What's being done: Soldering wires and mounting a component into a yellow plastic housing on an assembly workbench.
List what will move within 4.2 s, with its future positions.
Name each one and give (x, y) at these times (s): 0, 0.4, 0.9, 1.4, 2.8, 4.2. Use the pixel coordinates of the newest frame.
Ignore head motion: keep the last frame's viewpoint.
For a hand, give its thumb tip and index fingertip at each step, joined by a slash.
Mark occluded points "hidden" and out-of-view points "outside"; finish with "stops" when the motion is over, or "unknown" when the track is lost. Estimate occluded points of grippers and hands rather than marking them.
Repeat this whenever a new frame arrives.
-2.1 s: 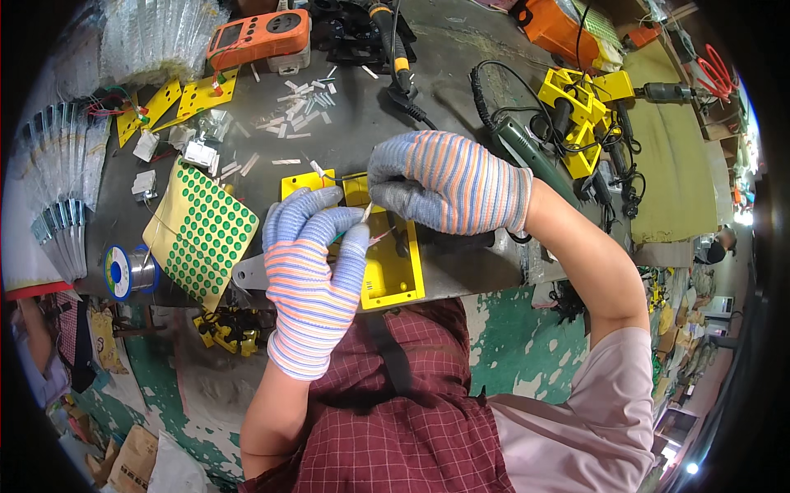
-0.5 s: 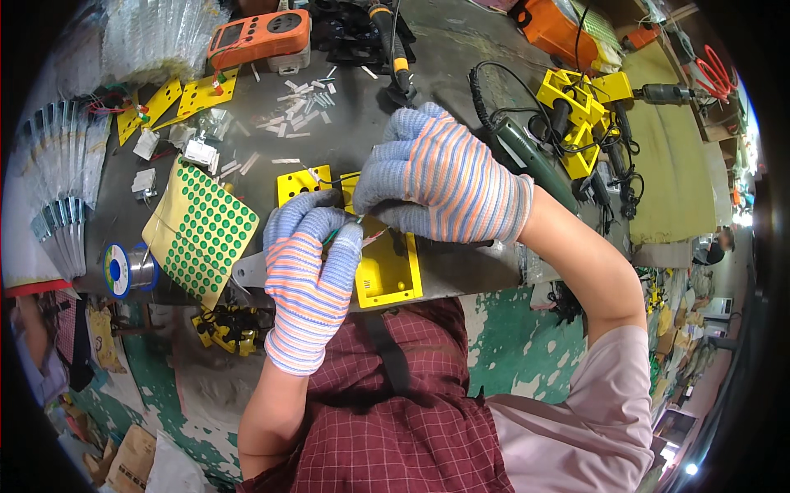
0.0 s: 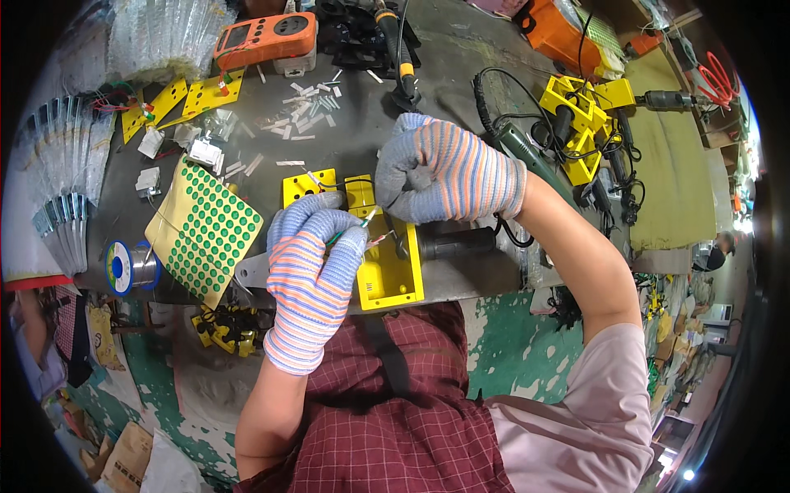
left hand: (359, 238)/(347, 228) (358, 238)/(348, 229) (353, 232)/(333, 217) (356, 229)/(344, 223) stops
right hand: (395, 209)/(392, 203) (391, 214)/(377, 195) (380, 220)/(375, 202) (385, 214)/(384, 201) (381, 225)/(375, 210) (388, 213)/(387, 203)

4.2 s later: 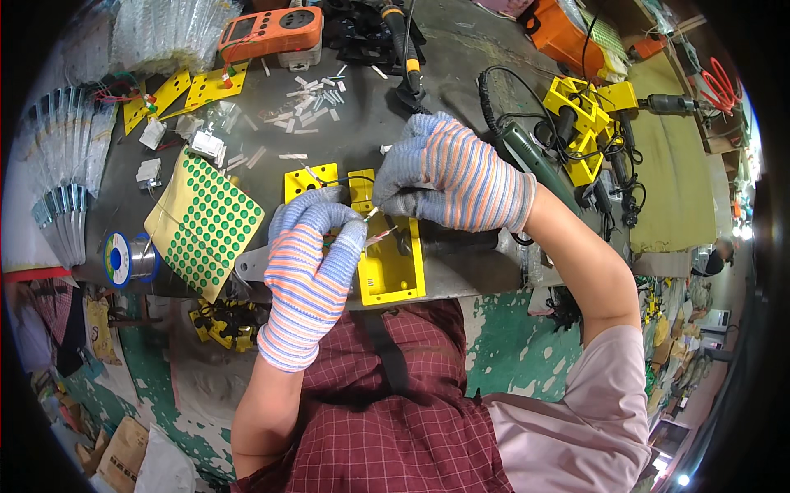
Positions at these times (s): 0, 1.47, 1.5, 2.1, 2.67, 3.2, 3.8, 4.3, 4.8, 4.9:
left hand: (359, 231)/(348, 224) (356, 242)/(344, 230) (356, 243)/(344, 230) (369, 238)/(353, 222) (355, 240)/(349, 222) (357, 240)/(346, 227) (359, 235)/(348, 225) (300, 287)/(298, 268) (306, 317)/(309, 301) (335, 327)/(340, 316)
right hand: (391, 208)/(390, 198) (384, 209)/(383, 200) (384, 210)/(383, 200) (382, 216)/(380, 203) (390, 203)/(386, 188) (390, 207)/(393, 198) (394, 193)/(387, 181) (549, 216)/(546, 189) (545, 239)/(563, 227) (542, 229)/(556, 220)

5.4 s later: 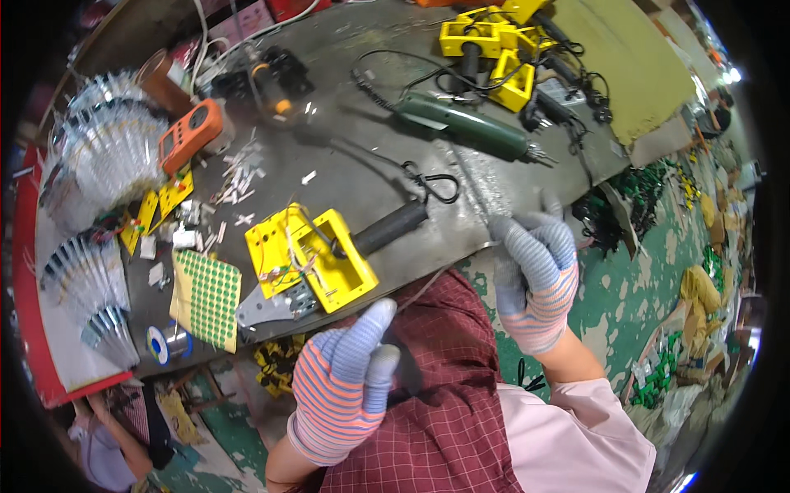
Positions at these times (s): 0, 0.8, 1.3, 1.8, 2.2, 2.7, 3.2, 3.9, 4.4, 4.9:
yellow plastic housing with black handle and metal bracket: (334, 260) (333, 265) (339, 267) (341, 264) (339, 268) (339, 265) (334, 266) (344, 254) (336, 237) (350, 247)
yellow cover plate with indicator lights: (273, 251) (273, 251) (273, 251) (273, 251) (273, 251) (273, 251) (270, 258) (277, 239) (275, 235) (285, 226)
black power cord with plug: (309, 133) (309, 133) (309, 133) (309, 133) (309, 133) (309, 133) (309, 133) (316, 138) (322, 134) (336, 143)
white and metal thermostat with lead wire: hidden hidden hidden (441, 337) (441, 346) (446, 331) hidden hidden hidden (425, 280)
wire with white insulating sleeve: (293, 251) (293, 251) (293, 251) (293, 251) (293, 251) (293, 251) (294, 245) (303, 230) (305, 224) (316, 226)
left hand: (392, 356)/(387, 311) (297, 326)/(288, 315) (287, 323)/(270, 308) (299, 326)/(266, 305) (303, 328)/(270, 310) (302, 326)/(270, 309) (303, 325)/(272, 326) (288, 308)/(266, 307) (375, 297)/(352, 267) (362, 306)/(362, 283)
right hand: (502, 251)/(499, 228) (484, 294)/(476, 277) (437, 304)/(422, 283) (407, 297)/(393, 288) (409, 308)/(396, 300) (407, 292)/(390, 288) (376, 291)/(359, 271) (380, 285)/(388, 282) (379, 271)/(357, 245) (425, 298)/(423, 263)

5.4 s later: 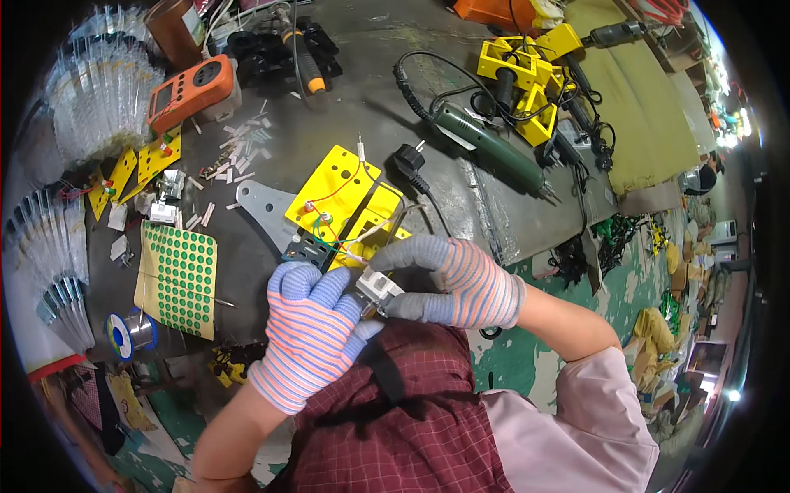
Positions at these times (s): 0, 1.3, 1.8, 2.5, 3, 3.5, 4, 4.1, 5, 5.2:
yellow plastic housing with black handle and metal bracket: (370, 234) (347, 244) (347, 248) (352, 251) (348, 264) stops
yellow cover plate with indicator lights: (333, 192) (338, 186) (339, 184) (323, 195) (292, 193) (303, 187) (305, 188) (305, 189) (294, 188) (298, 188)
black power cord with plug: (410, 163) (411, 188) (418, 187) (414, 193) stops
white and metal thermostat with lead wire: (378, 291) (346, 300) (343, 293) (346, 285) (339, 280) (323, 281) (333, 276) stops
left hand: (368, 328)/(358, 301) (338, 321)/(318, 273) (337, 318)/(320, 279) (328, 318)/(315, 277) (298, 268)/(308, 250) (311, 260)/(309, 246) (313, 255)/(308, 243) (312, 251)/(309, 240) (319, 249)/(310, 239) (323, 252)/(312, 240)
right hand: (395, 314)/(382, 270) (359, 303)/(335, 281) (369, 300)/(347, 274) (362, 171)/(353, 153) (347, 150)/(344, 148) (361, 238)/(347, 215) (368, 240)/(356, 223) (367, 239)/(354, 222) (336, 236)/(323, 214) (337, 232)/(316, 218)

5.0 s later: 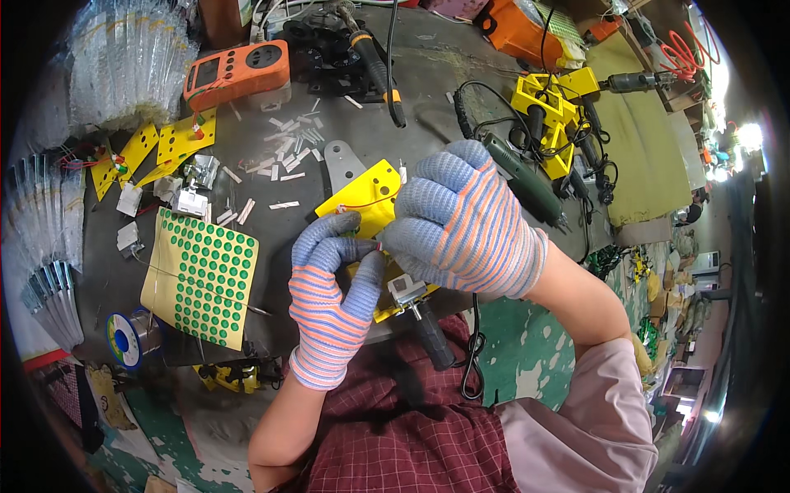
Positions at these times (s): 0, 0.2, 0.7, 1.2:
left hand: (377, 261)/(367, 251) (380, 264)/(369, 251) (357, 280)/(353, 258) (246, 317)/(253, 294)
right hand: (413, 251)/(405, 228) (408, 247)/(399, 232) (451, 287)/(450, 270) (441, 349)/(435, 342)

